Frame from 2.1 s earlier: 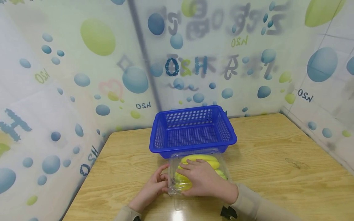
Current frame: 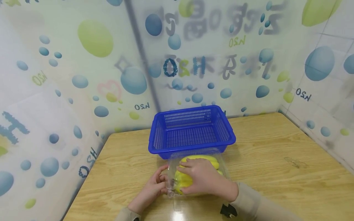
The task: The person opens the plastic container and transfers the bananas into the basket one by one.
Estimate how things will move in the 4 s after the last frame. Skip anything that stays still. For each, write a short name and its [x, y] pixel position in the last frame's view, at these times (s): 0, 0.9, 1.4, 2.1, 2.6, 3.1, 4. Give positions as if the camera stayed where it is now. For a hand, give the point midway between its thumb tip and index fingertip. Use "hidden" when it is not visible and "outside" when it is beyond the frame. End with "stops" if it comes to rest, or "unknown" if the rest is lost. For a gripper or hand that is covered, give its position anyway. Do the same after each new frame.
clear plastic clamshell container: [199, 172] [198, 172] [198, 173] [198, 174] [198, 175] [199, 177] [201, 182]
left hand: [166, 176] [165, 176] [167, 174] [169, 177] [169, 178] [169, 179] [169, 184]
right hand: [176, 179] [180, 181] [187, 173] [189, 165] [192, 160] [195, 152] [214, 139]

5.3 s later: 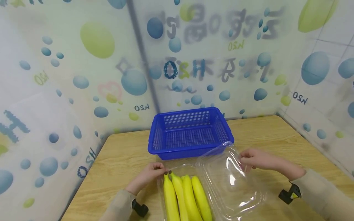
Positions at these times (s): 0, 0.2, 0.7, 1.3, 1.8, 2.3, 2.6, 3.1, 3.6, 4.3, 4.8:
clear plastic clamshell container: [204, 192] [203, 192] [201, 191] [200, 189] [200, 187] [201, 187] [201, 187] [201, 186] [201, 186] [200, 184] [200, 183]
left hand: [163, 172] [163, 171] [163, 168] [164, 164] [165, 162] [164, 162] [165, 161] [158, 165] [157, 169] [158, 166] [157, 164]
right hand: [238, 164] [238, 169] [238, 174] [234, 172] [234, 171] stops

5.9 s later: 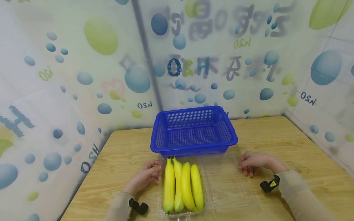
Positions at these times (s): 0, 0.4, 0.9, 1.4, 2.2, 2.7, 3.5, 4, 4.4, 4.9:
right hand: [238, 170] [237, 169] [240, 159] [230, 160] [194, 177] [186, 186] [182, 187] [178, 187] stops

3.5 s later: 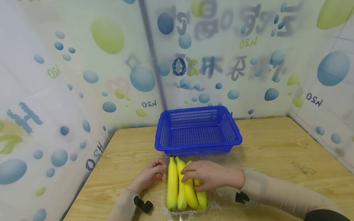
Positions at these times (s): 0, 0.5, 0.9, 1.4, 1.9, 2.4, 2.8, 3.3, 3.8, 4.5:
right hand: [186, 186] [182, 186] [182, 185] [182, 186] [181, 186] [180, 186] [179, 185] [178, 183] [179, 180] [180, 176]

